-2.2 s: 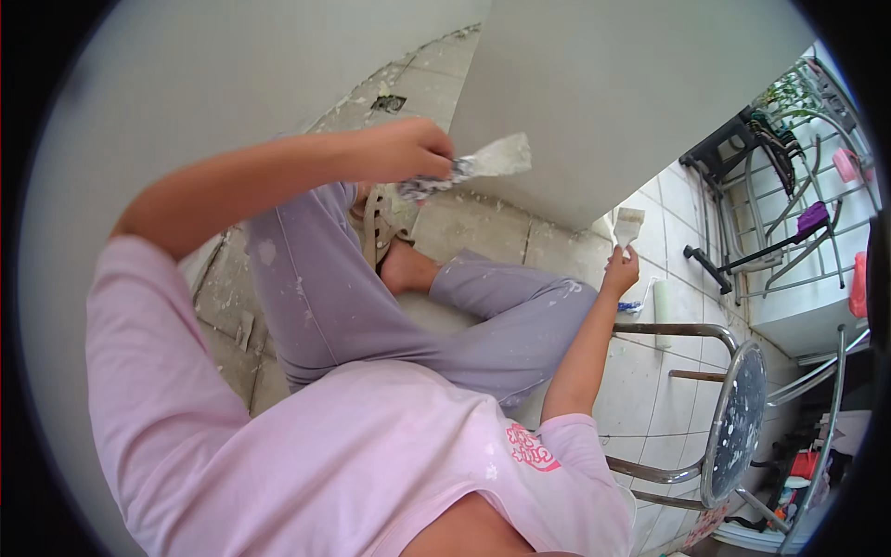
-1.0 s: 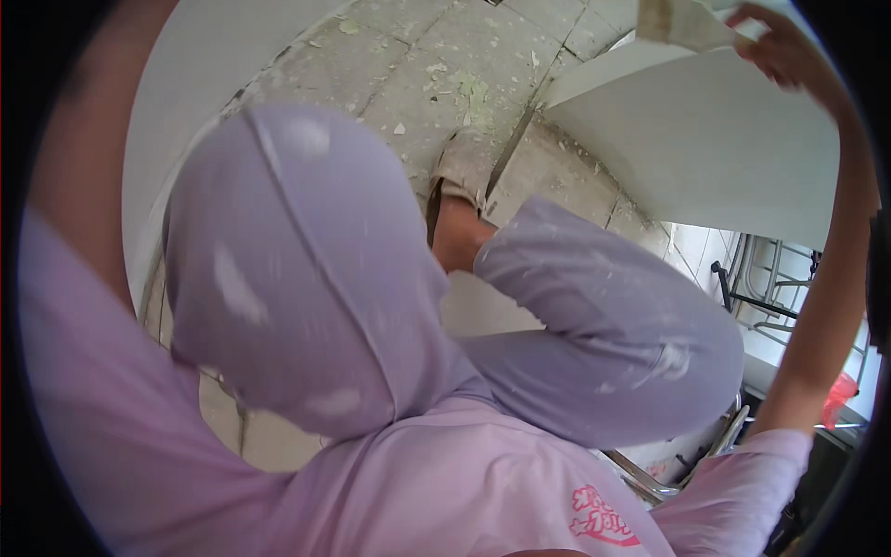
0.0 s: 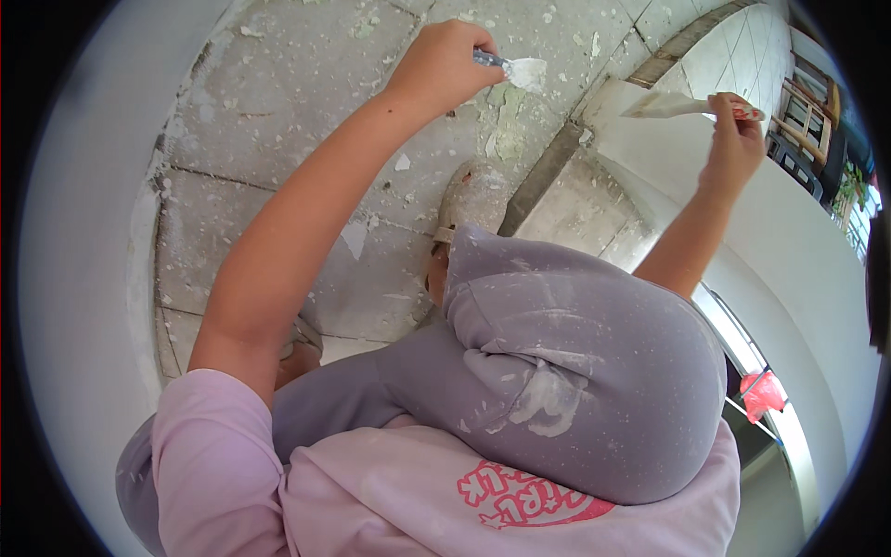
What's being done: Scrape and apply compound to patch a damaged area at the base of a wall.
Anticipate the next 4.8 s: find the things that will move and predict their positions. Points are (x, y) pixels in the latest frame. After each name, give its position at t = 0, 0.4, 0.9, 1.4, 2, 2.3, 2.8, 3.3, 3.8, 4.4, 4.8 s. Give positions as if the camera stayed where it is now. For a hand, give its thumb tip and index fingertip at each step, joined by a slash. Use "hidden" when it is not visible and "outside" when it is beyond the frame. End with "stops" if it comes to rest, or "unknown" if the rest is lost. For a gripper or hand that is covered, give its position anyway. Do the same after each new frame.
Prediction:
metal putty knife with dark handle: (510, 68) (543, 77) (545, 115) (539, 128) (545, 127) (561, 127) (567, 120) (564, 120) (567, 118) (578, 126) (579, 127)
white paintbrush: (682, 104) (651, 85) (627, 130) (622, 134) (619, 130) (639, 130) (642, 133) (641, 131) (630, 121) (613, 129) (616, 123)
left hand: (498, 74)/(487, 60) (545, 88)/(536, 76) (541, 118)/(531, 104) (536, 118)/(520, 106) (539, 124)/(522, 111) (556, 130)/(547, 115) (561, 113)/(554, 99) (555, 110)/(550, 98) (555, 98)/(544, 86) (579, 102)/(567, 90) (580, 102)/(568, 85)
right hand: (714, 98)/(715, 91) (676, 82)/(674, 84) (650, 112)/(651, 117) (643, 119)/(646, 125) (640, 112)/(642, 119) (664, 116)/(665, 123) (669, 122)/(669, 126) (669, 121)/(668, 124) (657, 108)/(658, 110) (633, 108)/(638, 114) (638, 100)/(642, 108)

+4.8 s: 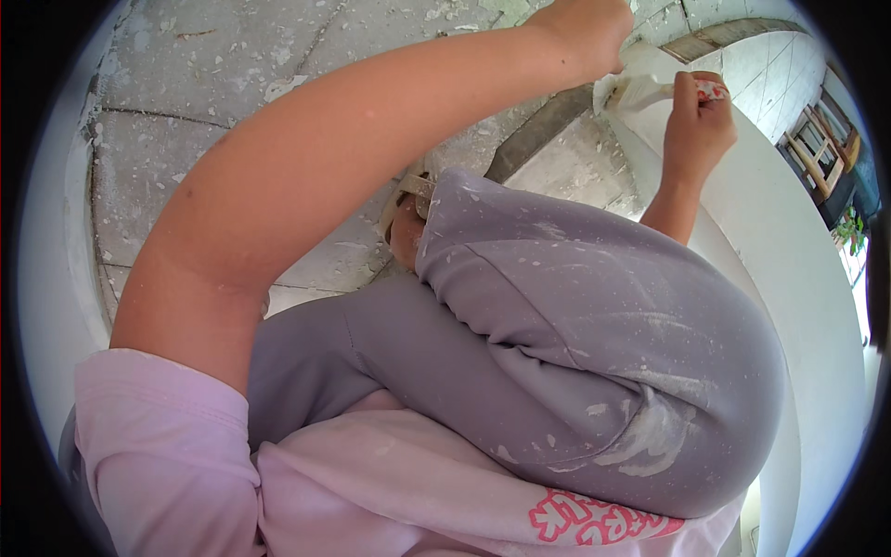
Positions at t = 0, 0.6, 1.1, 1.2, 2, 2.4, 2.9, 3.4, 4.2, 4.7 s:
metal putty knife with dark handle: (606, 84) (604, 86) (602, 88) (602, 88) hidden hidden (508, 32) (516, 37) (522, 40) (521, 44)
white paintbrush: (651, 92) (679, 100) (704, 88) (695, 76) (653, 62) (646, 60) (663, 58) (648, 52) (641, 59) (620, 62)
left hand: (614, 56)/(603, 34) (611, 61)/(607, 45) (593, 83)/(585, 69) (586, 76)/(577, 62) (530, 25)/(512, 16) (532, 32)/(513, 22) (498, 15)/(482, 4) (512, 28)/(495, 16) (510, 34)/(492, 25) (509, 36)/(492, 23)
right hand: (685, 75)/(685, 85) (715, 81)/(715, 94) (746, 83)/(743, 86) (740, 70)/(738, 75) (687, 34)/(697, 42) (671, 34)/(679, 41) (688, 38)/(699, 51) (661, 31)/(670, 47) (648, 37)/(666, 48) (633, 39)/(650, 54)

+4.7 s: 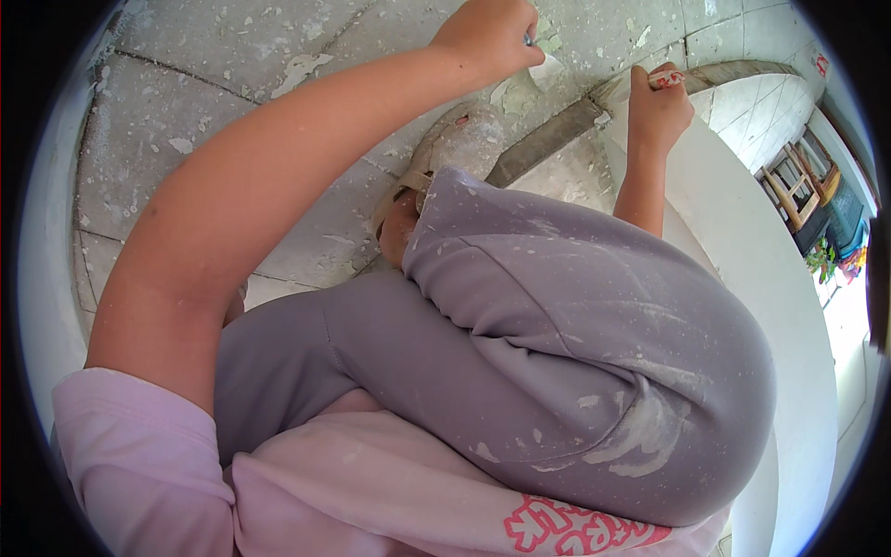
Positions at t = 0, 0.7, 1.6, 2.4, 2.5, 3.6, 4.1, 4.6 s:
metal putty knife with dark handle: (540, 60) (548, 56) outside outside outside outside outside outside
white paintbrush: (624, 89) (695, 89) (657, 67) (714, 85) (710, 85) (685, 100) (624, 93) (620, 85)
left hand: (531, 51)/(516, 36) (541, 42)/(526, 26) outside outside outside outside outside outside
right hand: (639, 70)/(652, 85) (710, 79)/(717, 96) (692, 90)/(682, 98) (722, 116)/(711, 113) (727, 122)/(714, 118) (705, 92)/(705, 105) (640, 87)/(647, 100) (635, 71)/(648, 84)

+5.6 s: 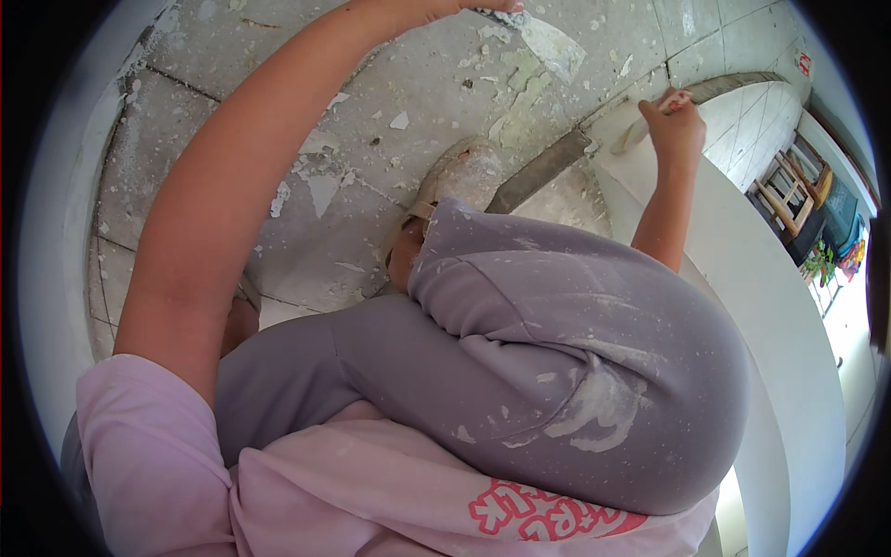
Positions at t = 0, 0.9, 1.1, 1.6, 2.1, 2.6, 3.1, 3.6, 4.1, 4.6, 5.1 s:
metal putty knife with dark handle: (533, 32) (519, 32) (518, 38) (521, 33) outside outside (530, 25) (512, 35) (507, 34) (505, 38) (515, 45)
white paintbrush: (642, 124) (638, 76) (607, 81) (643, 75) (783, 87) (679, 120) (639, 63) (619, 92) (618, 92) (627, 76) (649, 86)
left hand: (509, 3)/outside (499, 3)/outside (500, 9)/(489, 3) (497, 7)/outside outside outside (513, 14)/(498, 7) (490, 20)/(481, 14) (492, 20)/(478, 15) (487, 22)/(471, 17) (497, 27)/(483, 22)
right hand: (644, 103)/(664, 112) (614, 55)/(636, 53) (603, 55)/(623, 57) (623, 57)/(639, 51) (781, 122)/(774, 114) (718, 140)/(697, 142) (635, 34)/(653, 52) (605, 49)/(622, 68) (602, 61)/(622, 70) (608, 54)/(620, 49) (652, 52)/(671, 71)

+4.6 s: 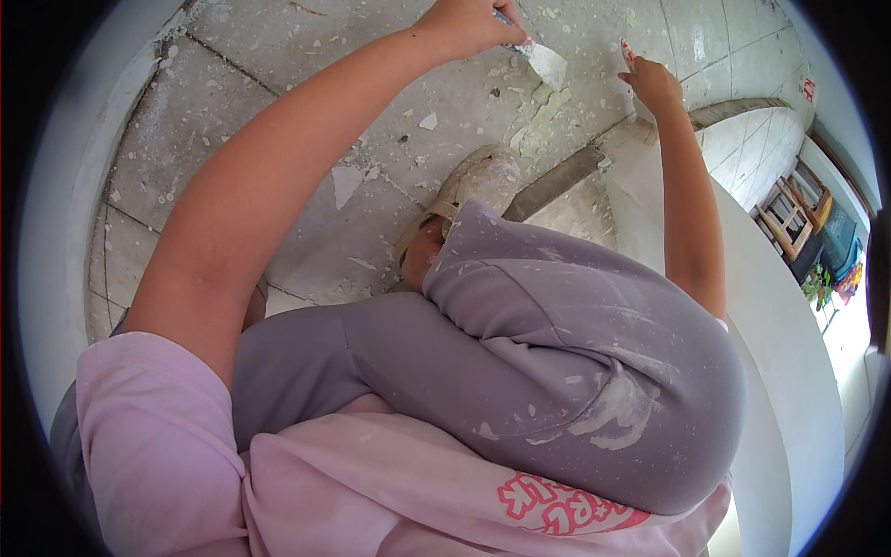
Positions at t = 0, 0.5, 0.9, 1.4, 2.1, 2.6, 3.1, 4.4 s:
metal putty knife with dark handle: (533, 53) (542, 60) (535, 40) (579, 17) (610, 58) (573, 26) (649, 33) (613, 63)
white paintbrush: (639, 97) (660, 108) (714, 82) (776, 222) (508, 483) hidden hidden (385, 463)
left hand: (518, 37)/(503, 31) (527, 42)/(513, 36) (525, 30)/(512, 23) outside (612, 27)/(596, 19) (590, 4)/outside (666, 35)/(656, 27) (640, 49)/(630, 40)
right hand: (622, 75)/(633, 71) (663, 75)/(680, 94) (717, 79)/(729, 92) (786, 310)/(778, 285) (515, 495)/(504, 498) (421, 431)/(416, 430) (424, 423)/(421, 421) (384, 485)/(380, 477)

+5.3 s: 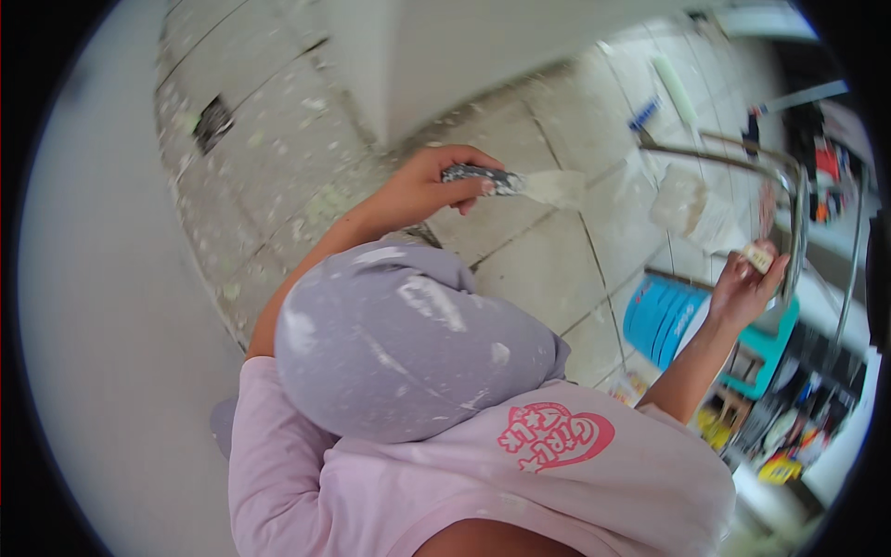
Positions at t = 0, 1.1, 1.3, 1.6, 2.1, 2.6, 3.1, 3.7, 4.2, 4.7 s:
metal putty knife with dark handle: (518, 184) (289, 223) (280, 224) (286, 233) (289, 222) (288, 224) (292, 221) (299, 221) stops
white paintbrush: (710, 223) (307, 106) (322, 108) (336, 119) (340, 127) (337, 108) (339, 113) (344, 117) (322, 99) (340, 122)
left hand: (486, 184)/(494, 176) (277, 226)/(284, 229) (267, 231)/(279, 232) (272, 239)/(285, 241) (275, 228)/(288, 229) (274, 229)/(286, 231) (276, 225)/(289, 227) (282, 224)/(295, 227) stops
right hand: (787, 269)/(766, 249) (259, 89)/(294, 76) (284, 94)/(315, 86) (304, 103)/(336, 98) (314, 112)/(348, 109) (300, 88)/(335, 83) (298, 99)/(325, 86) (309, 103)/(336, 91) (279, 86)/(311, 70) (305, 111)/(334, 97)

